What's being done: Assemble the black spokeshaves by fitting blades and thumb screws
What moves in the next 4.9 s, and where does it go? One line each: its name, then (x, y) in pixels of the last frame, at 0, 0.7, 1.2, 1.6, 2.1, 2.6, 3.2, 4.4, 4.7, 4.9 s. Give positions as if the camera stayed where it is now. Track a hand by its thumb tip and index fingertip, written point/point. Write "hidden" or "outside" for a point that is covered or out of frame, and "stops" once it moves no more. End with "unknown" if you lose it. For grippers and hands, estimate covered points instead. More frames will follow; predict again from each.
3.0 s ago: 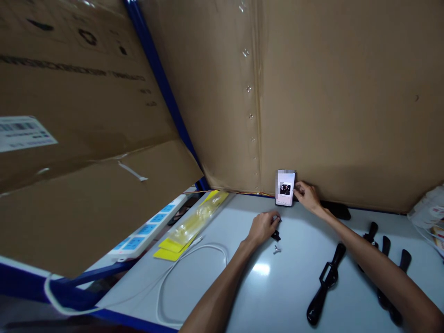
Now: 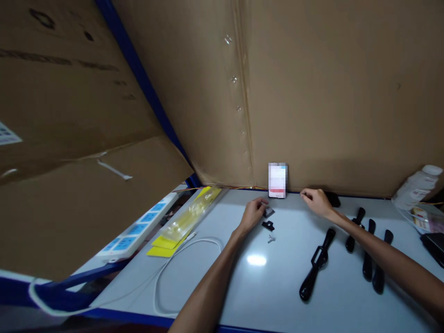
black spokeshave body: (318, 260) (313, 261) (304, 247) (305, 248) (306, 246) (304, 250) (318, 267) (314, 260) stops
slotted steel blade: (269, 212) (269, 212) (269, 212) (276, 216) (297, 227) (302, 222) (330, 217) (317, 256) stops
small black blade cap: (268, 225) (268, 225) (268, 225) (268, 225) (268, 225) (268, 225) (268, 225) (268, 225) (268, 225) (310, 236)
left hand: (264, 206)/(269, 205) (262, 211)/(264, 212) (278, 225)/(280, 221) (276, 217)/(278, 212) (276, 217)/(283, 218) (300, 261)/(292, 259) (316, 273)/(325, 255) (293, 251)/(300, 258) (299, 258)/(302, 257) (300, 258)/(304, 257)
right hand: (302, 196)/(298, 198) (331, 244)/(323, 243) (326, 245)/(324, 246) (323, 244)/(322, 244) (311, 228)/(304, 219) (303, 226)/(302, 216) (332, 219)/(328, 214) (316, 242)/(310, 245) (315, 230)/(312, 223) (314, 240)/(308, 236)

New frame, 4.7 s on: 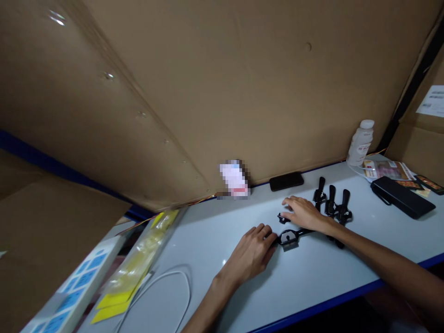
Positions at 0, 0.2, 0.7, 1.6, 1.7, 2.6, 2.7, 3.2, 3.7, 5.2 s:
small black blade cap: (283, 218) (284, 219) (293, 221) (289, 235) (286, 237) (288, 235) (288, 235) (288, 235) (288, 235) hidden
silver thumb screw: (263, 233) (263, 233) (263, 233) (258, 241) (257, 240) (256, 243) (256, 243) (287, 238) (301, 224) hidden
left hand: (272, 246)/(276, 243) (273, 246)/(278, 242) (249, 231)/(259, 225) (247, 245)/(252, 242) (247, 245)/(252, 242) (242, 242)/(243, 243) (246, 239)/(245, 238) (273, 233)/(266, 233) (273, 239)/(280, 234) (273, 229)/(273, 235)
right hand: (285, 213)/(281, 207) (286, 222)/(280, 220) (294, 216)/(290, 220) (291, 250)/(286, 227) (293, 251)/(287, 234) (283, 217)/(283, 217) (282, 218)/(282, 220) (272, 240)/(272, 239) (288, 222)/(289, 222) (276, 233)/(277, 237)

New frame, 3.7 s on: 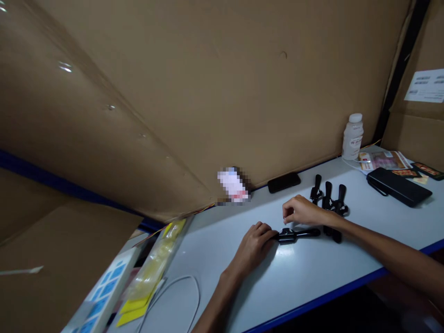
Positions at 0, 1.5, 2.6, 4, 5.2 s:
silver thumb screw: (284, 222) hidden hidden (287, 232) (286, 231)
left hand: (274, 239)/(280, 234) (271, 229)/(271, 235) (273, 239)/(282, 235) (273, 242)/(283, 238) (274, 243)/(283, 237)
right hand: (285, 222)/(286, 221) (274, 233)/(276, 236) (284, 228)/(283, 233) stops

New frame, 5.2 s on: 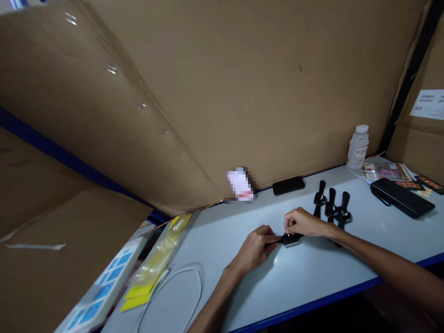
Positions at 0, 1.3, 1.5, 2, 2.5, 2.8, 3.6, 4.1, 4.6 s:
black spokeshave body: (291, 240) (286, 241) (286, 241) (287, 241) (287, 237) (288, 237) (287, 238) (281, 237) (284, 233)
small black blade cap: (290, 238) (285, 240) (286, 239) (286, 239) (286, 234) (287, 234) (287, 236) (281, 235) (284, 230)
silver thumb screw: (289, 233) hidden hidden hidden (285, 231) (285, 232) (284, 231) (280, 230) (284, 227)
left hand: (275, 244)/(285, 239) (276, 243)/(283, 238) (275, 243)/(284, 238) (276, 243)/(283, 238) (273, 242)/(283, 235) (274, 240)/(283, 236) (273, 240)/(284, 233) (269, 237)/(278, 230) (261, 222)/(266, 216)
right hand: (288, 231)/(285, 232) (283, 230)/(291, 238) (284, 230)/(292, 238) (284, 230)/(291, 238) (299, 228)/(293, 231) (304, 230)/(298, 235) (286, 233)/(288, 233) (281, 232)/(283, 230) (309, 185)/(312, 191)

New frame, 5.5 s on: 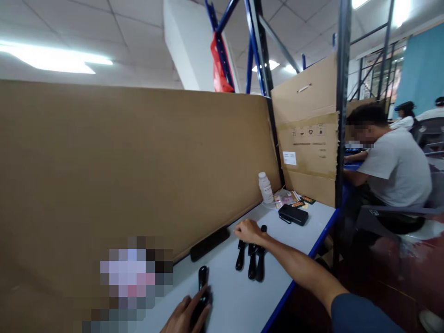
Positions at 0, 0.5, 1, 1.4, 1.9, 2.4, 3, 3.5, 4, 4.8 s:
black spokeshave body: (202, 299) (199, 312) (197, 322) outside (199, 329) (195, 331) (198, 315) (203, 309) (201, 317) (203, 312)
small black blade cap: hidden hidden (198, 318) hidden hidden hidden (198, 314) (202, 310) hidden hidden
left hand: (203, 306)/(202, 293) (199, 315)/(209, 292) (190, 315)/(191, 303) (211, 328)/(201, 316) (209, 328)/(204, 316) outside/(204, 305) (195, 321)/(200, 304) (199, 321)/(204, 304) (211, 327)/(203, 316) (212, 323)/(205, 310)
right hand: (235, 234)/(239, 230) (232, 239)/(235, 232) (217, 252)/(224, 257) (194, 323)/(198, 316) (206, 317)/(197, 327) (201, 315)/(187, 332) (206, 300)/(203, 305) (205, 308)/(204, 309) (201, 310)/(195, 315) (196, 316)/(204, 308)

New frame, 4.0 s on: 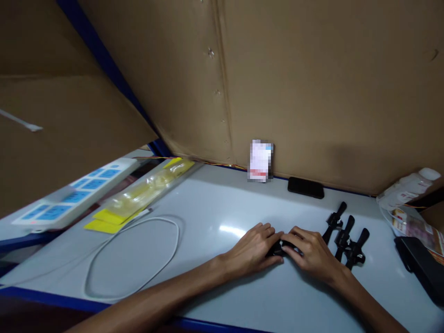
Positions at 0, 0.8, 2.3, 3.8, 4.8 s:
black spokeshave body: (281, 248) (282, 245) (283, 243) (285, 242) (254, 209)
small black blade cap: hidden hidden (282, 239) (308, 222) (308, 222)
silver thumb screw: hidden hidden (279, 233) (310, 213) (310, 213)
assembled black spokeshave: (334, 221) (334, 221) (334, 221) (334, 221) (322, 240)
left hand: (281, 261)/(280, 245) (283, 259)/(282, 242) (272, 244)/(268, 243) (270, 241)/(269, 241) (267, 235)/(274, 237)
right hand: (285, 246)/(279, 242) (280, 244)/(285, 243) (298, 240)/(284, 242) (299, 237)/(288, 240) (334, 227)/(320, 220)

